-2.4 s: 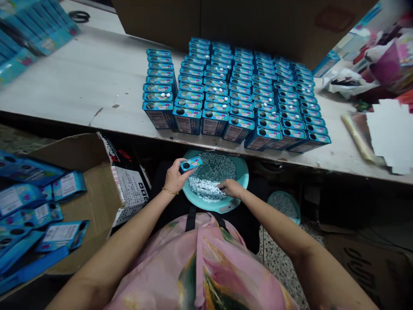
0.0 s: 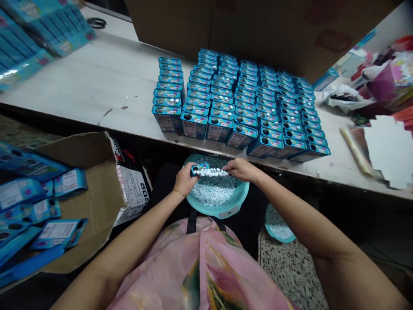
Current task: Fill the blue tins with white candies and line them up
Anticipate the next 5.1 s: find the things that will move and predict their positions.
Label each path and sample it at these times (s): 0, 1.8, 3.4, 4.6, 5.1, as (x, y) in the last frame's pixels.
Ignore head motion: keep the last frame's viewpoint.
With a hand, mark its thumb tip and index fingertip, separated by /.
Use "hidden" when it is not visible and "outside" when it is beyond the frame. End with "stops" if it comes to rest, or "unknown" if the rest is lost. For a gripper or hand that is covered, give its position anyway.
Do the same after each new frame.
metal scoop: (214, 172) (211, 191) (204, 195) (204, 188) (224, 175)
blue candy tin: (199, 170) (168, 112) (171, 104) stops
blue candy tin: hidden hidden outside (183, 180) (202, 176)
left hand: (199, 175)/(197, 165) (157, 116)/(165, 93) outside (192, 196)/(182, 166) (207, 189)/(201, 164)
right hand: (228, 172)/(221, 174) (224, 192)/(218, 190) (213, 198)/(210, 198) (217, 193)/(217, 195) (234, 182)/(229, 181)

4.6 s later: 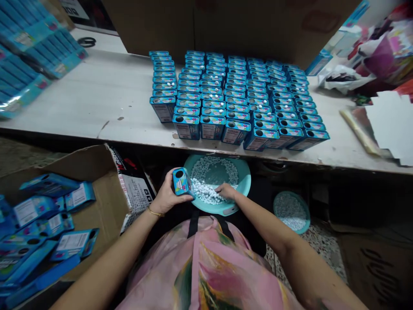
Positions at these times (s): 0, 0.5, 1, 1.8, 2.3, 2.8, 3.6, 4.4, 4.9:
metal scoop: (206, 188) (222, 173) (215, 173) (219, 176) (220, 178) (212, 173) hidden (215, 173) (227, 170)
blue candy tin: (181, 182) (201, 176) (205, 179) (190, 174) (193, 172) (202, 177) (193, 173) (201, 177) (198, 177)
left hand: (191, 196)/(179, 168) (208, 188)/(199, 164) (208, 190)/(204, 167) (200, 185)/(186, 163) (202, 183)/(190, 161) (208, 186)/(201, 164) (203, 183)/(190, 161) (207, 186)/(199, 162) (205, 187)/(196, 163)
right hand: (220, 192)/(220, 193) (233, 179)/(228, 178) (225, 172)/(223, 172) unknown

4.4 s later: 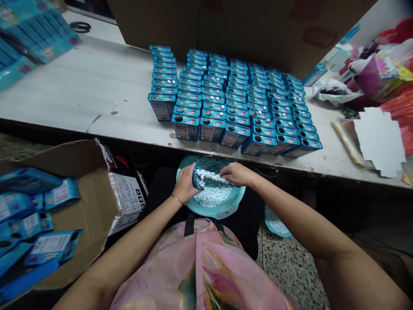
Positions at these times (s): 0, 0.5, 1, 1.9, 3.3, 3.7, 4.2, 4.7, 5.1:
metal scoop: (212, 177) (224, 173) (204, 191) (208, 190) (226, 179) (214, 188) (214, 191) (212, 191) (215, 181)
blue candy tin: (198, 179) (195, 179) (189, 178) (185, 175) (202, 179) (191, 181) (142, 120) (158, 115) (161, 115)
left hand: (203, 189)/(197, 164) (201, 190)/(193, 165) (199, 190)/(186, 166) (194, 186)/(180, 163) (208, 192)/(201, 171) (198, 191)/(188, 167) (168, 129)/(128, 112) (159, 121)/(152, 111) (85, 154)/(59, 141)
right hand: (225, 177)/(220, 179) (232, 178)/(229, 178) (214, 196)/(211, 196) (224, 190)/(218, 189) (237, 184)/(230, 181) (224, 191)/(218, 187) (224, 194)/(217, 190) (222, 194)/(215, 190) (224, 187)/(221, 183)

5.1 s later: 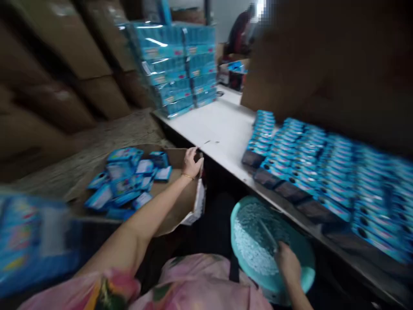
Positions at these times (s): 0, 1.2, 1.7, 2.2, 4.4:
metal scoop: (268, 236) hidden (250, 236) (258, 239) (256, 239)
blue candy tin: hidden hidden (180, 177) (185, 175) (249, 211)

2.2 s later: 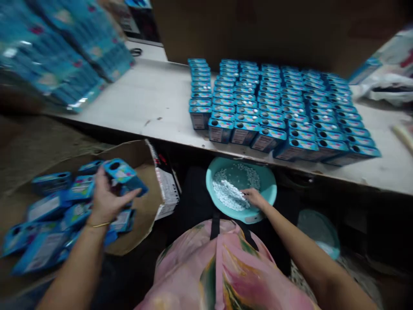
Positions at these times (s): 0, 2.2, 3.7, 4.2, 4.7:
metal scoop: (234, 190) (232, 191) (228, 189) (240, 184) (242, 176)
blue candy tin: (124, 177) (216, 173) (218, 173) (217, 174) (225, 181)
left hand: (140, 191)/(112, 167) (219, 186)/(211, 163) (219, 186)/(214, 163) (219, 186)/(213, 163) (224, 191)/(226, 169)
right hand: (244, 197)/(237, 194) (252, 197)/(244, 194) (239, 194)/(235, 194) (256, 191)/(246, 188) (259, 180)/(253, 182)

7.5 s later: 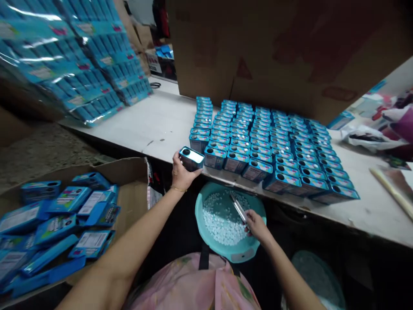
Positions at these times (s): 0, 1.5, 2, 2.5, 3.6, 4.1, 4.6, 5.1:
metal scoop: (239, 208) (236, 214) (222, 223) hidden (238, 211) (236, 207) (234, 205) (221, 219)
blue candy tin: (191, 159) (195, 150) stops
blue candy tin: (103, 215) (96, 217) (120, 204) (197, 202) (219, 206) (218, 218) (200, 206) (203, 208)
left hand: (201, 171)/(180, 152) (101, 225)/(85, 215) (105, 216)/(106, 206) (188, 209)/(192, 204) (213, 211)/(211, 193) (214, 228)/(216, 217) (201, 215)/(200, 202) (204, 216)/(202, 204)
right hand: (247, 218)/(243, 217) (244, 224)/(242, 220) (231, 228)/(226, 224) unknown

